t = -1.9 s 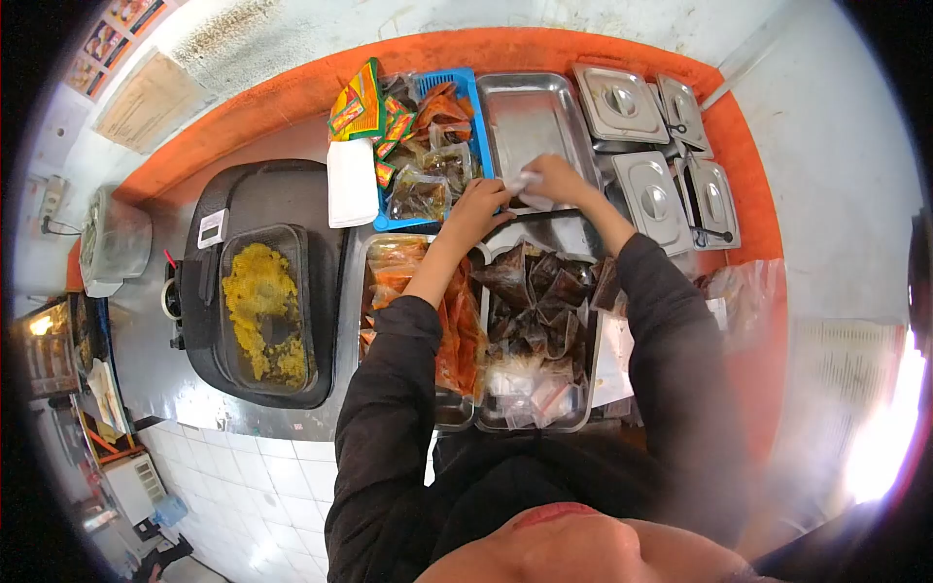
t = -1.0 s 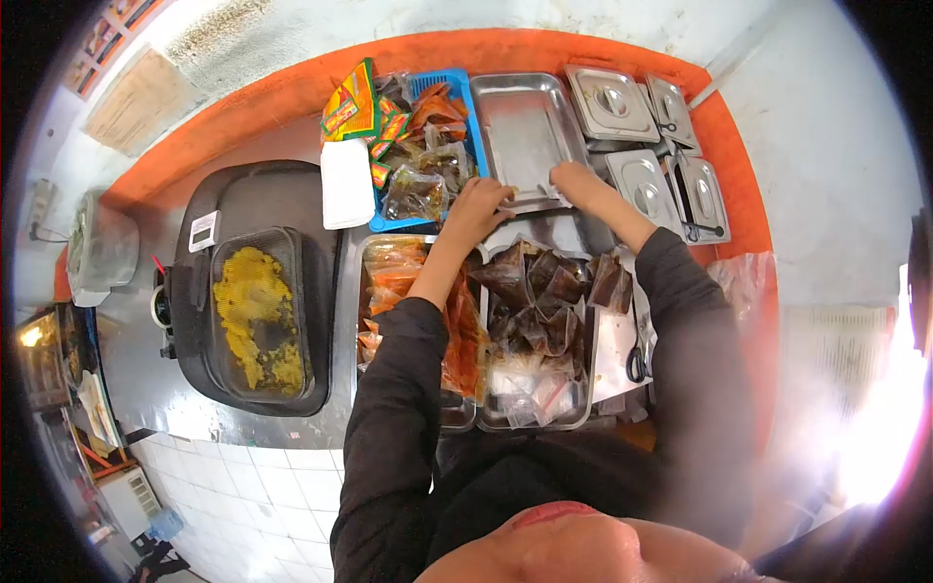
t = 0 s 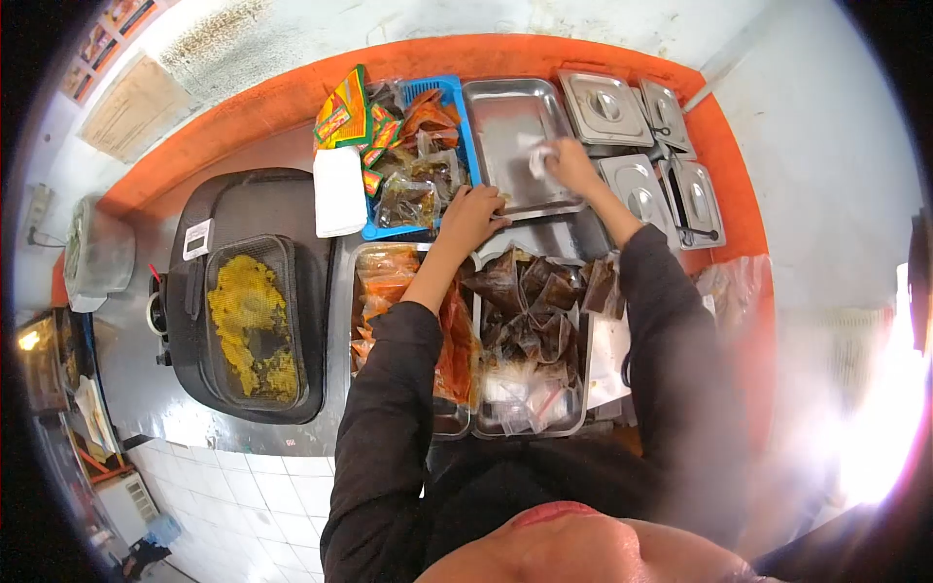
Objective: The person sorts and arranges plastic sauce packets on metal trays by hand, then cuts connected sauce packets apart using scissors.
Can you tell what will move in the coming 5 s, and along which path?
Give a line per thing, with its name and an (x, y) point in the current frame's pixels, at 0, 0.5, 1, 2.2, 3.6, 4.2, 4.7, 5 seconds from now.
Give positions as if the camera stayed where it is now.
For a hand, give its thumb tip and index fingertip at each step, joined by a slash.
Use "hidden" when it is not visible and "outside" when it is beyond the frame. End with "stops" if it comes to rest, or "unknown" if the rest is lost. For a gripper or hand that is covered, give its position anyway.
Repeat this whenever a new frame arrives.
white tissue: (541, 159) (546, 151) (544, 180) (520, 198) hidden hidden hidden hidden
large clear zip bag with white label: (733, 291) (733, 291) (733, 291) (733, 291) (733, 291) (709, 303) stops
thin clear plastic bag: hidden hidden hidden (664, 315) (674, 340) (664, 341) stops
left hand: (508, 223)/(496, 213) (508, 220)/(497, 210) (511, 223)/(500, 213) (512, 225)/(500, 214) (691, 369)/(709, 350) (719, 331)/(724, 328) (726, 332)/(730, 329) (722, 321)/(728, 318)
right hand: (550, 158)/(533, 151) (546, 163)/(542, 161) (539, 204)/(532, 201) (533, 200)/(527, 194) (700, 344)/(703, 345) (718, 300)/(729, 289) (733, 310)/(738, 302) (775, 326)/(774, 322)

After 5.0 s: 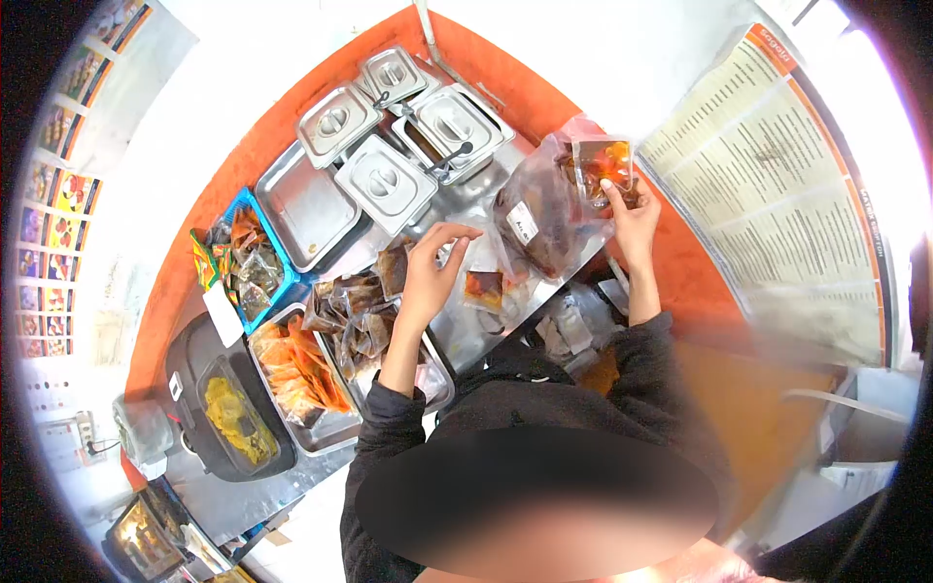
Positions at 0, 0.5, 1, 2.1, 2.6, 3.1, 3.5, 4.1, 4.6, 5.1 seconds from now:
large clear zip bag with white label: (548, 208) (566, 200) stops
large bunch of red-brown sauce packets: (601, 171) (495, 204) (323, 215) (321, 213) (321, 213) (321, 213) (321, 213) (321, 213) (321, 213) (315, 207)
left hand: (467, 242)/(475, 234) (402, 206)/(435, 185) (257, 225)/(270, 231) (239, 271)/(243, 268) (386, 464)/(385, 457) (411, 456)/(413, 446) (442, 432)/(448, 425) (497, 431)/(504, 425) (330, 377)/(338, 372) (267, 196)/(262, 191)
right hand: (606, 182)/(607, 178) (507, 196)/(498, 182) (324, 209)/(326, 209) (345, 270)/(370, 270) (460, 427)/(460, 410) (463, 410)/(456, 400) (522, 421)/(506, 409) (567, 473)/(556, 467) (414, 383)/(415, 379) (299, 201)/(300, 188)

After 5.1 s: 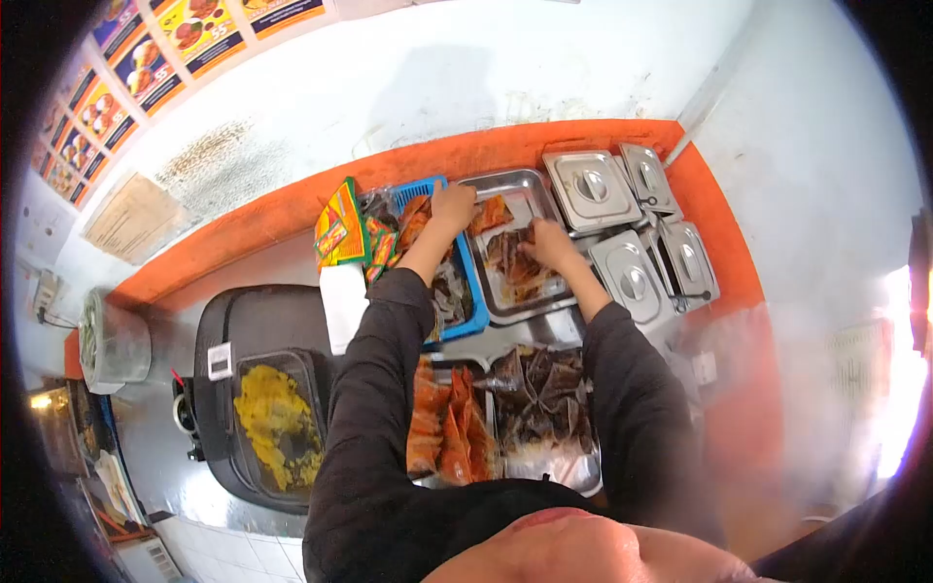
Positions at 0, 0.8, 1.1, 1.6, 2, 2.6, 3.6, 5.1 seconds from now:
large bunch of red-brown sauce packets: (512, 251) (513, 262) (520, 263) (520, 255) (520, 252) (514, 247) (512, 240) (481, 192)
left hand: (478, 209)/(470, 198) (478, 207)/(479, 202) (477, 207)/(482, 201) (490, 188)/(482, 198) (489, 212)/(483, 192) (491, 190)/(481, 190) (482, 197)/(473, 194) (490, 215)/(489, 214)
right hand: (526, 243)/(532, 229) (478, 183)/(477, 176) (507, 226)/(507, 216) (507, 207)/(508, 203) (505, 205)/(506, 195) (504, 184)/(505, 186) (502, 211)/(517, 192) (512, 210)/(518, 194)

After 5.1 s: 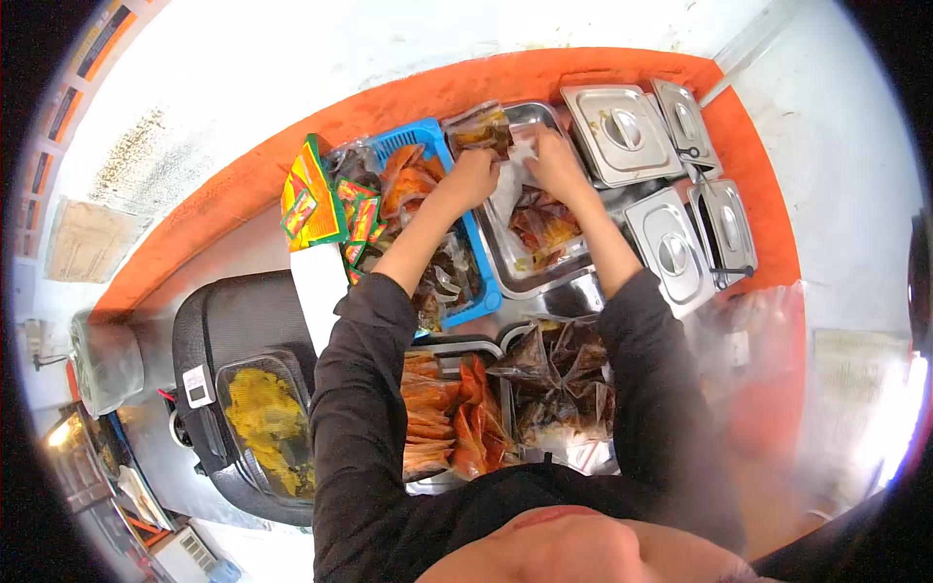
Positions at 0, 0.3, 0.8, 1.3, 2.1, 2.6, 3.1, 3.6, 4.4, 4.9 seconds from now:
small bunch of red-orange sauce packets: hidden hidden hidden hidden hidden hidden hidden hidden (793, 284) (522, 173)
left hand: (497, 165)/(495, 162) (492, 155)/(490, 152) (498, 152)/(505, 149) (497, 150)/(495, 155) (493, 166)/(489, 174) (508, 199)/(499, 212) (499, 168)/(500, 178) (491, 168)/(491, 174) (494, 163)/(498, 175) (493, 175)/(492, 169)
right hand: (524, 157)/(531, 137) (537, 205)/(540, 191) (505, 155)/(514, 146) (559, 198)/(556, 197) (550, 237)/(563, 226) (486, 161)/(482, 151) (670, 360)/(666, 337) (747, 333)/(749, 325) (803, 277)/(800, 276) (538, 162)/(541, 154)

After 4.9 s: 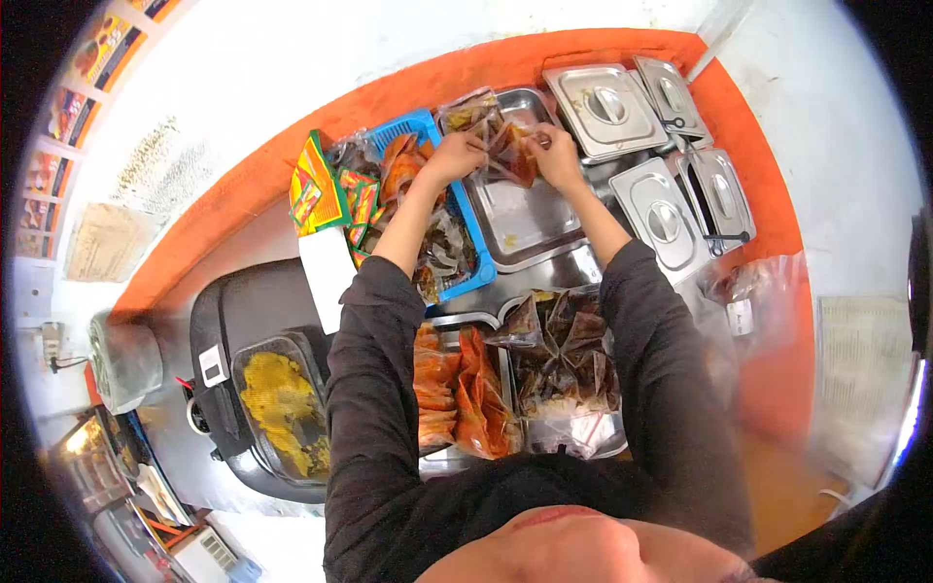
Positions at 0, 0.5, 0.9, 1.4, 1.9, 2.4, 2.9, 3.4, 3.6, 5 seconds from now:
large clear zip bag with white label: (754, 302) (754, 302) (754, 302) (754, 302) (754, 302) (754, 302) (759, 304) (767, 310) (771, 317) (760, 321)
small bunch of red-orange sauce packets: (512, 153) (520, 167) (517, 168) (508, 171) (498, 158) (491, 144) (488, 137) (485, 144) (484, 135) (484, 135)
left hand: (484, 157)/(484, 152) (489, 167)/(485, 156) (482, 164)/(484, 156) (493, 166)/(488, 163) (483, 143)/(486, 130) (497, 175)/(497, 172) (502, 174)/(500, 168) (512, 190)/(509, 172) (511, 189)/(505, 174) (496, 174)/(487, 156)
right hand: (525, 142)/(528, 134) (551, 147)/(553, 145) (539, 160)/(541, 156) (525, 171)/(528, 162) (501, 184)/(500, 173) (613, 223)/(600, 198) (753, 291)/(761, 276) (766, 297)/(773, 285) (781, 310)/(782, 302) (518, 158)/(533, 141)

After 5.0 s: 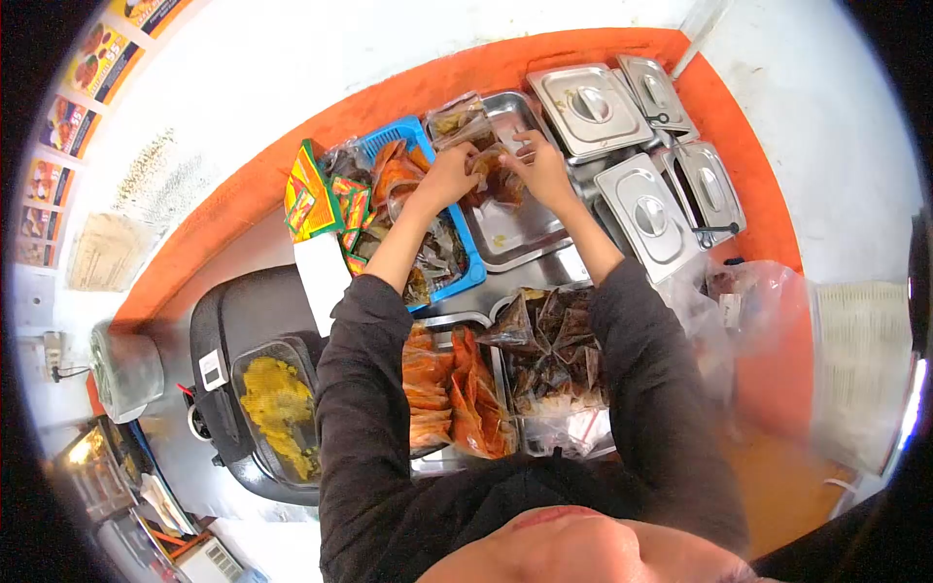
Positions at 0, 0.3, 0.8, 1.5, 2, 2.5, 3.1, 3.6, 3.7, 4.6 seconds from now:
large clear zip bag with white label: (755, 313) (755, 313) (755, 313) (755, 313) (755, 313) (755, 313) (755, 313) (747, 303) (748, 302) (776, 329)
pair of red-brown sauce packets: (499, 175) (504, 179) (516, 180) (502, 178) (496, 177) (496, 177) (504, 162) (509, 169) (519, 173) (679, 261)
left hand: (483, 176)/(475, 160) (484, 171)/(476, 153) (487, 152)/(482, 134) (521, 195)/(507, 180) (491, 176)/(488, 145) (482, 186)/(480, 179) (500, 186)/(500, 181) (505, 186)/(502, 190) (515, 186)/(512, 191) (759, 310)/(758, 301)
right hand: (503, 160)/(518, 142) (513, 195)/(529, 170) (521, 189)/(534, 170) (510, 181)/(509, 169) (515, 179)/(520, 169) (516, 172)/(523, 173) (656, 249)/(650, 229) (751, 290)/(759, 272) (749, 285)/(761, 263) (820, 325)/(822, 312)

